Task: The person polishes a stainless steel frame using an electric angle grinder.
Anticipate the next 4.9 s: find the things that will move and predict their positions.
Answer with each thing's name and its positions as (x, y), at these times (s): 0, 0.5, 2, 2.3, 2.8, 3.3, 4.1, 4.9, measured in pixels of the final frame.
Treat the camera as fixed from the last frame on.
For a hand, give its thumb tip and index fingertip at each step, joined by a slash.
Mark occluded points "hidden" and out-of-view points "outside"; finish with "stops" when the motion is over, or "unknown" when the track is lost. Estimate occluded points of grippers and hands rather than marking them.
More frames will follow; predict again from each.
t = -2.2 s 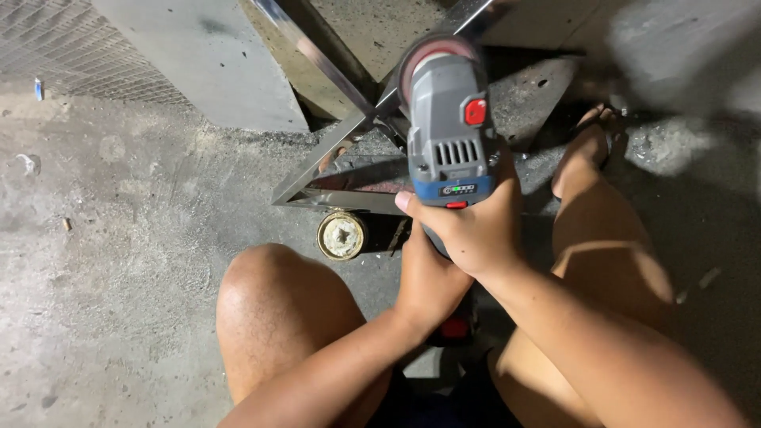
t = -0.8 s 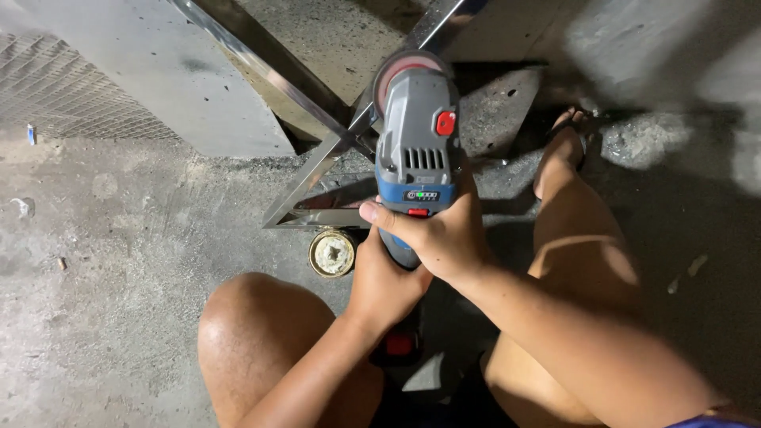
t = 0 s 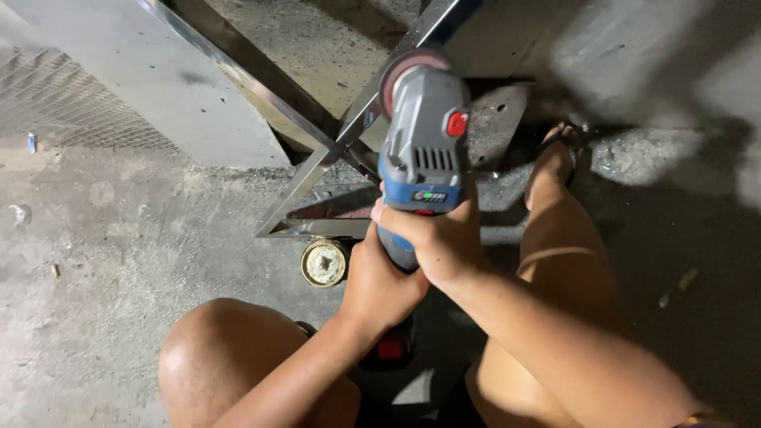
gray and blue cordless angle grinder: (424, 189) (430, 198) (404, 209) (396, 213) (391, 220) (397, 212) (376, 227) (387, 211)
left hand: (431, 256)/(402, 236) (436, 263)/(407, 237) (420, 276)/(393, 255) (418, 279)/(391, 255) (417, 286)/(391, 261) (417, 272)/(393, 252) (422, 285)/(395, 261) (424, 265)/(396, 243)
right hand: (371, 210)/(384, 181) (377, 219)/(397, 184) (356, 232)/(382, 192) (357, 234)/(379, 195) (363, 246)/(373, 207) (363, 234)/(370, 204) (342, 255)/(364, 206) (350, 236)/(366, 192)

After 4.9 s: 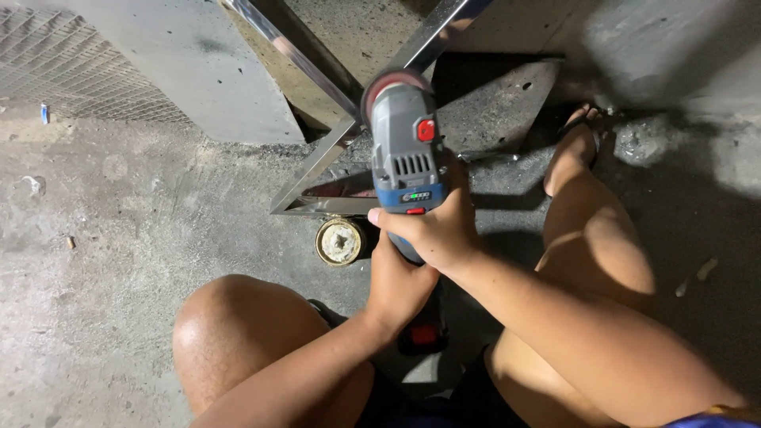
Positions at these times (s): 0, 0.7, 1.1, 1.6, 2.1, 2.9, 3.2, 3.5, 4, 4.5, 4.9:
gray and blue cordless angle grinder: (411, 190) (399, 197) (422, 182) (411, 193) (423, 182) (422, 193) (443, 178) (460, 169) (427, 192) (405, 209) (393, 215)
left hand: (448, 248)/(418, 224) (444, 259)/(415, 236) (454, 244)/(422, 222) (456, 251)/(424, 228) (459, 244)/(425, 223) (462, 251)/(430, 231) (468, 242)/(434, 218) (468, 238)/(434, 213) (456, 254)/(425, 233) (446, 272)/(414, 246) (440, 279)/(410, 255)
right hand: (374, 215)/(392, 169) (358, 223)/(391, 169) (375, 206)/(404, 150) (372, 220)/(398, 171) (376, 210)/(405, 155) (387, 218)/(402, 172) (386, 201)/(424, 145) (400, 187)/(425, 156) (380, 216)/(413, 160) (364, 236)/(387, 189) (359, 242)/(385, 188)

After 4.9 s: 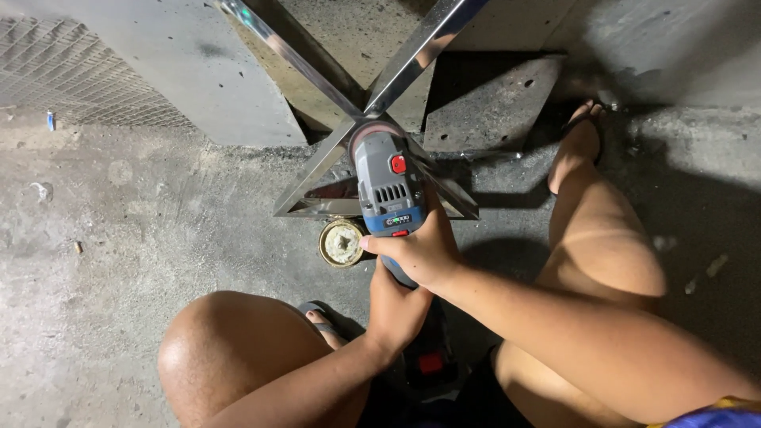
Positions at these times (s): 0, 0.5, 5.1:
left hand: (441, 278)/(412, 254) (443, 264)/(412, 238) unknown
right hand: (359, 241)/(385, 187) (356, 226)/(392, 175) (356, 224)/(391, 171)

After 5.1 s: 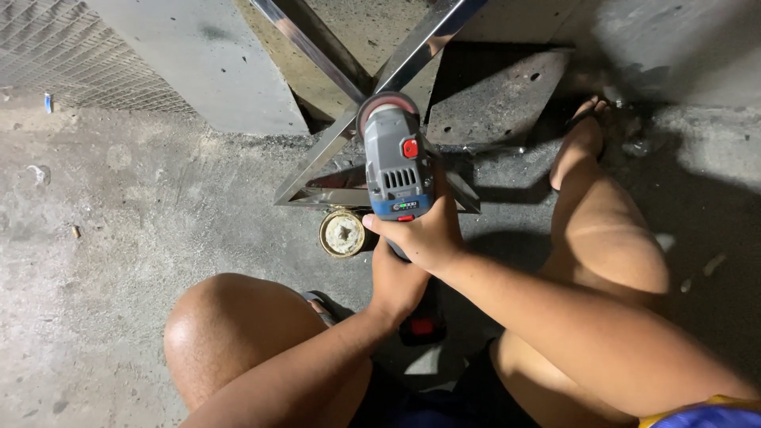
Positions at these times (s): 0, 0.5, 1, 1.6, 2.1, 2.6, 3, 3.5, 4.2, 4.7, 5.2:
gray and blue cordless angle grinder: (401, 200) (393, 202) (414, 190) (437, 189) (461, 172) (443, 182) (484, 153) (463, 177) (470, 169) (513, 128) (469, 167)
right hand: (358, 218)/(394, 165) (357, 223)/(390, 166) (379, 209)/(403, 159) (385, 210)/(426, 153) (410, 192)/(432, 149) (396, 206)/(431, 147) (435, 174)/(463, 120) (425, 203)/(449, 141) (429, 193)/(447, 137) (460, 152)/(493, 90) (414, 197)/(451, 132)

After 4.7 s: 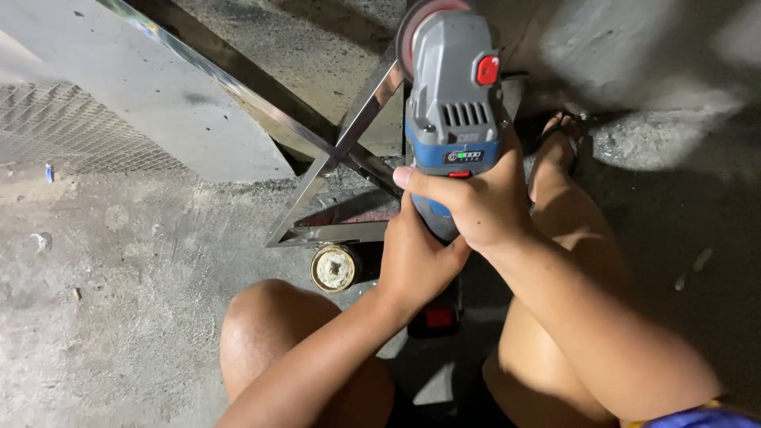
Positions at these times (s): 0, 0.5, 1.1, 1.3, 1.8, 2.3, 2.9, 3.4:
gray and blue cordless angle grinder: (458, 151) (428, 189) (427, 182) (440, 163) (428, 175) (421, 182) (447, 161) (423, 185)
left hand: (469, 234)/(434, 192) (467, 251)/(432, 232) (468, 250)/(431, 225) (474, 237)/(436, 208) (462, 249)/(432, 211) (459, 251)/(432, 215) (472, 237)/(441, 198) (465, 252)/(437, 215)
right hand: (410, 175)/(430, 121) (379, 220)/(406, 160) (374, 206)/(413, 151) (376, 185)/(426, 129) (390, 201)/(408, 149) (387, 209)/(408, 151) (405, 184)/(430, 123) (390, 213)/(411, 151)

